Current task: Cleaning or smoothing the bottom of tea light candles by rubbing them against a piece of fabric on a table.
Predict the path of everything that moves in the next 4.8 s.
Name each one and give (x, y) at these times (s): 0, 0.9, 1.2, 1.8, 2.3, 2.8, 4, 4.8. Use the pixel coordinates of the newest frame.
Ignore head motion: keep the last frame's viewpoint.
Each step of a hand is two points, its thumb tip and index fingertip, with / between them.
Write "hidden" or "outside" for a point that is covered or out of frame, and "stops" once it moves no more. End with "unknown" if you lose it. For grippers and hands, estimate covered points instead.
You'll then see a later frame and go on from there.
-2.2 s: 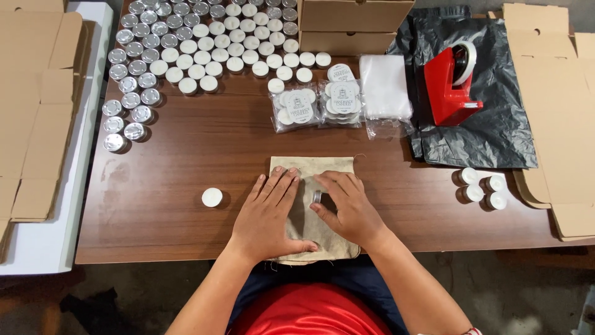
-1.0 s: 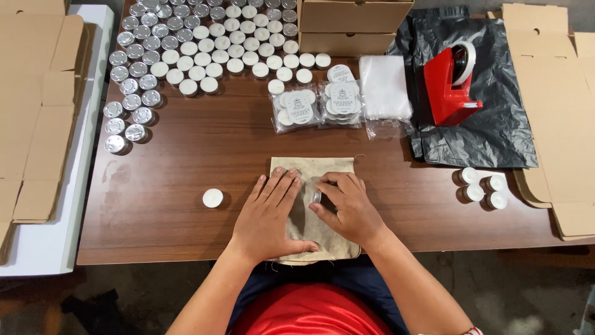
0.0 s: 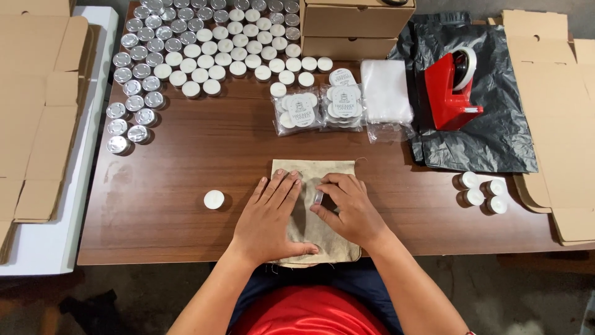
right hand: (313, 205)/(317, 189) (312, 206)/(314, 188) (312, 205)/(316, 189) (313, 203)/(316, 189) (311, 210)/(314, 190) (315, 206)/(316, 193) (311, 217)/(317, 198) (305, 220)/(310, 194)

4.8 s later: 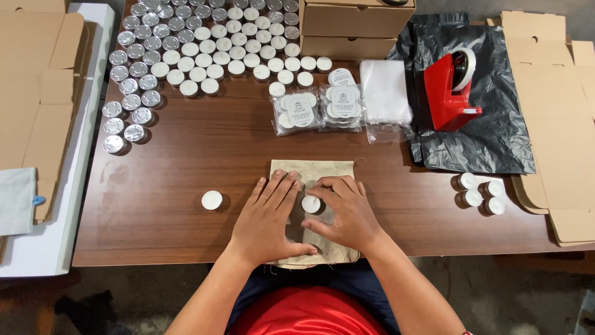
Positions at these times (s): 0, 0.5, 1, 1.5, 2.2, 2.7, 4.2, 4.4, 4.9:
white tea light candle in metal cup: (311, 204) (311, 206) (332, 210) (428, 181) stops
white tea light candle in metal cup: (212, 200) (212, 200) (212, 200) (212, 200) (219, 190) (309, 205) (316, 209) stops
left hand: (317, 256)/(298, 184) (316, 258)/(298, 184) (320, 254)/(304, 181) (318, 254)/(302, 181) (230, 199)/(225, 176) (316, 224)/(317, 188) (308, 247)/(293, 186) stops
right hand: (304, 221)/(309, 195) (305, 215)/(312, 197) (325, 221)/(326, 204) (419, 185)/(431, 181) (415, 186)/(432, 179) (418, 180)/(430, 176) (311, 217)/(301, 205) (307, 211)/(309, 195) (310, 213)/(308, 196)

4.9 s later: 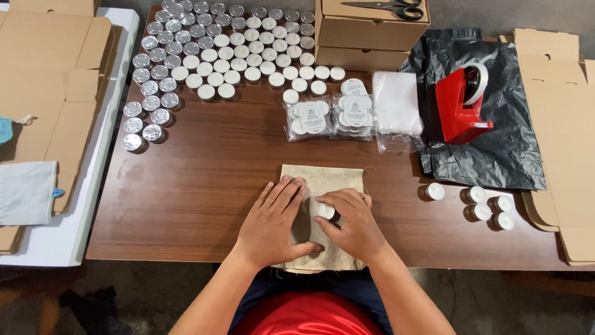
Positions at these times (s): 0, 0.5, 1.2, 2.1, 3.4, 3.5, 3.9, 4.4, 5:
right hand: (319, 218)/(317, 201) (319, 229)/(313, 198) (318, 231)/(316, 201) (323, 221)/(317, 202) (319, 219)/(321, 203) (320, 216)/(321, 205) (319, 215)/(320, 199) (320, 208)/(319, 198) (316, 214)/(322, 196)

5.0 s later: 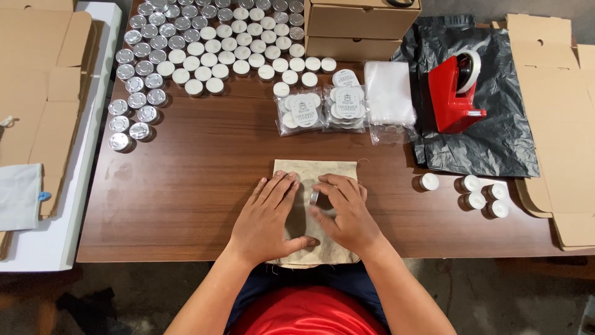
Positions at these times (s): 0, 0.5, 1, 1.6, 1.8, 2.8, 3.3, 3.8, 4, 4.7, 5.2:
white tea light candle in metal cup: (314, 197) (348, 199) (453, 187) (446, 183) stops
white tea light candle in metal cup: (215, 85) (215, 85) (215, 85) (215, 85) (215, 85) (248, 172) (249, 190) (264, 189) (313, 208) (315, 211) (318, 210)
white tea light candle in metal cup: (193, 87) (193, 87) (193, 87) (193, 87) (193, 87) (222, 170) (226, 186) stops
left hand: (316, 247)/(297, 186) (315, 246)/(297, 186) (318, 245)/(300, 182) (315, 244)/(297, 185) (302, 220)/(293, 176) (273, 211)/(246, 167) (296, 251)/(288, 242) (293, 251)/(288, 241) (301, 247)/(293, 233) (322, 250)/(293, 194) (321, 250)/(293, 194)
right hand: (310, 209)/(315, 191) (342, 211)/(345, 191) (446, 197)/(455, 176) (406, 207)/(418, 186) (322, 245)/(329, 206) (321, 242)/(327, 205) (297, 211)/(296, 186) (264, 199)/(258, 179) (313, 219)/(308, 200) (312, 219)/(306, 206) (309, 227)/(306, 202)

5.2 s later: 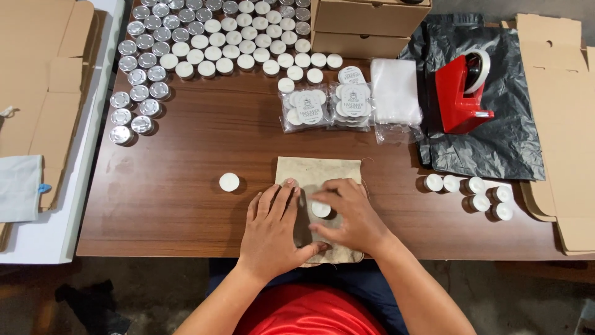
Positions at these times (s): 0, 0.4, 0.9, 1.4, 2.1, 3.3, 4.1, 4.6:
right hand: (311, 226)/(309, 199) (311, 219)/(315, 195) (314, 222)/(308, 206) (314, 224)/(309, 193) (316, 218)/(305, 193) (310, 222)/(315, 194) (312, 218)/(318, 198) (322, 219)/(308, 208)

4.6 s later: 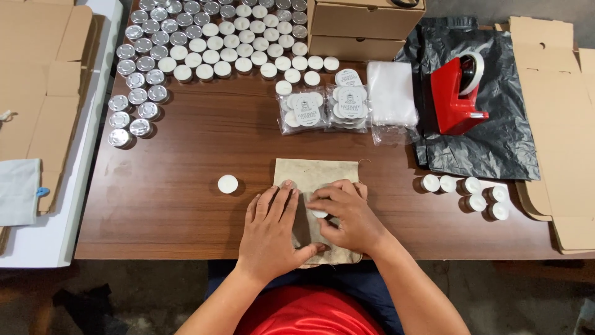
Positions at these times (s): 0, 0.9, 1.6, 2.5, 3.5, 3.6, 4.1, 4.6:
white tea light candle in metal cup: (319, 211) (319, 208) (319, 206) (321, 201) (319, 202) (318, 204) (421, 196) (451, 203)
right hand: (321, 220)/(307, 209) (309, 223)/(314, 194) (314, 219)/(311, 194) (320, 205)/(315, 195) (313, 214)/(314, 192) (313, 216)/(313, 194) (407, 203)/(425, 193) (433, 204)/(461, 197)

